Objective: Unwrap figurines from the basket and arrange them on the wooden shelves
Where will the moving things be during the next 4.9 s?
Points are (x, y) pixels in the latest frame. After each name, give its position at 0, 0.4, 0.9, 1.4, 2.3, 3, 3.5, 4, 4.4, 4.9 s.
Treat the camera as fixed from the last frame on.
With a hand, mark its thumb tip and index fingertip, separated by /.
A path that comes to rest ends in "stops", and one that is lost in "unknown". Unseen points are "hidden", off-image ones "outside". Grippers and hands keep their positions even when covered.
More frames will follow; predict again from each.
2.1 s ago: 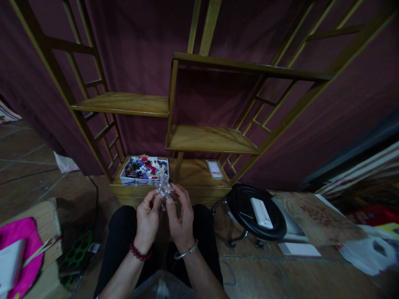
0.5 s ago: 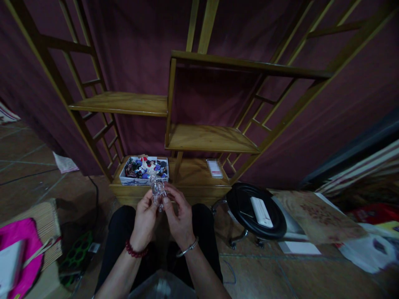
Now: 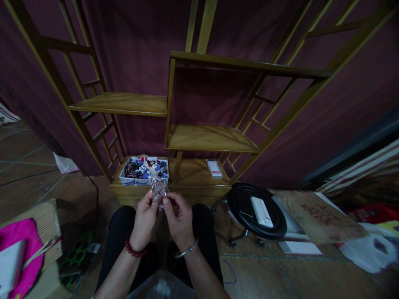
clear crystal deer figurine: (158, 189) (157, 189) (160, 188) (164, 188) (165, 187) (168, 185) (167, 186) (168, 185) (169, 185) (166, 190)
left hand: (164, 195)/(163, 193) (165, 197)/(165, 191) (165, 198)/(166, 194) (156, 193)/(159, 191) (159, 191)/(160, 197) (163, 197)/(166, 204) (163, 198)/(165, 206) (164, 198)/(165, 207) (162, 196)/(164, 202) (166, 198)/(164, 190)

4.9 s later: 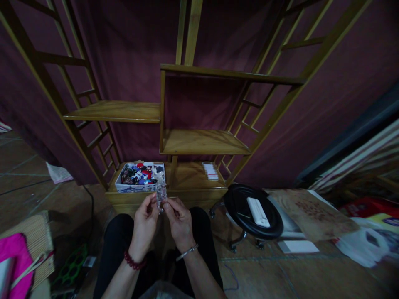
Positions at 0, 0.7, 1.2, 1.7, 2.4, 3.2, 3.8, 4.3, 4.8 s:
clear crystal deer figurine: (161, 194) (159, 194) (161, 194) (162, 192) (166, 191) (167, 193) (173, 187) (188, 181) (196, 175)
left hand: (162, 203)/(160, 195) (160, 201)/(158, 197) (160, 202)/(158, 196) (158, 201)/(157, 196) (163, 204)/(165, 205) (165, 212)/(169, 210) (174, 214)/(175, 216) (189, 206)/(188, 210) (196, 204)/(200, 201)
right hand: (165, 204)/(160, 200) (163, 205)/(157, 202) (164, 205)/(159, 201) (166, 204)/(160, 201) (169, 203)/(165, 198) (172, 209)/(166, 201) (178, 208)/(173, 201) (190, 202)/(184, 194) (199, 195)/(193, 189)

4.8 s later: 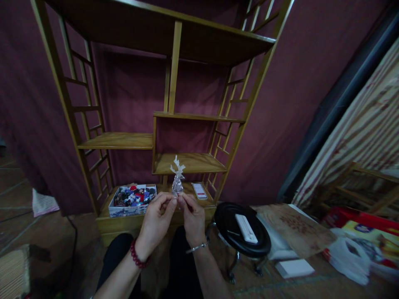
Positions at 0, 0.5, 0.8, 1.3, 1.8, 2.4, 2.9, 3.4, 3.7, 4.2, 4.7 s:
clear crystal deer figurine: (177, 184) (177, 185) (178, 184) (178, 183) (178, 180) (180, 179) (182, 179) (184, 178) (185, 179) (185, 181) (185, 187)
left hand: (176, 201)/(179, 200) (179, 201)/(181, 202) (180, 200)/(182, 201) (180, 197)/(181, 199) (180, 191)/(180, 194) (180, 188)/(181, 191) (181, 188)/(183, 190) (182, 188)/(181, 191) (184, 189)/(182, 192) (186, 191)/(185, 195) (186, 199)/(184, 203)
right hand: (180, 198)/(176, 195) (181, 198)/(176, 195) (180, 197)/(177, 195) (180, 195)/(177, 194) (180, 192)/(177, 191) (181, 190)/(179, 188) (183, 190)/(182, 187) (185, 190)/(183, 186) (186, 190)/(184, 187) (186, 192)/(184, 189) (187, 198)/(183, 197)

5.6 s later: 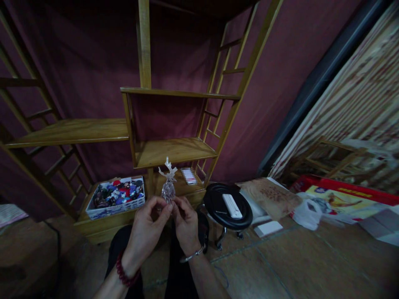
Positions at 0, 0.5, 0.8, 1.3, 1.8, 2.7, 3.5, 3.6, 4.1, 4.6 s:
clear crystal deer figurine: (168, 189) (165, 187) (165, 186) (168, 184) (177, 180) (209, 157) (249, 128) (255, 123) (279, 103) (326, 68)
left hand: (171, 206)/(169, 210) (168, 203)/(166, 207) (167, 203)/(165, 206) (171, 200)/(168, 204) (179, 198)/(177, 201) (214, 176)/(214, 180) (249, 150)/(243, 159) (254, 145)/(247, 155) (276, 133)/(259, 139) (342, 93)/(280, 112)
right hand: (173, 203)/(168, 199) (169, 201)/(165, 197) (169, 201)/(165, 198) (171, 199)/(168, 196) (180, 194)/(175, 192) (211, 173)/(205, 174) (240, 151)/(236, 155) (245, 148)/(241, 150) (263, 133)/(252, 134) (289, 112)/(277, 112)

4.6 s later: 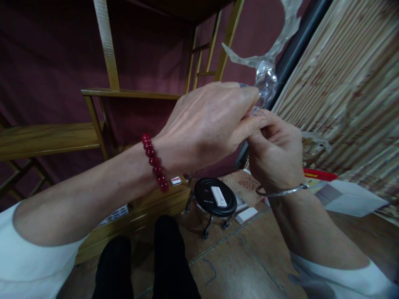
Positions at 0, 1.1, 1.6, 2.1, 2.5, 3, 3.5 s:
clear crystal deer figurine: (265, 83) (207, 59) (203, 58) (199, 54) (193, 34) (191, 42) (187, 36)
right hand: (243, 120)/(234, 119) (203, 54)/(203, 65) (200, 54)/(201, 66) (196, 52)/(200, 64) (189, 50)/(194, 61) (185, 48)/(189, 56) (184, 51)/(188, 59)

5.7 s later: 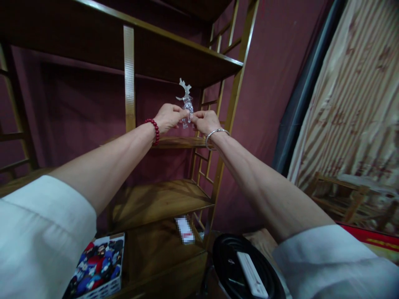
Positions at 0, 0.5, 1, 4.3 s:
clear crystal deer figurine: (188, 106) (193, 116) (195, 121) (198, 124)
left hand: (192, 112)/(189, 118) (193, 124)/(194, 127) (193, 135)/(199, 131) (198, 142)/(205, 131)
right hand: (187, 115)/(189, 120) (194, 125)/(194, 128) (196, 130)/(196, 133) (198, 135)/(199, 136)

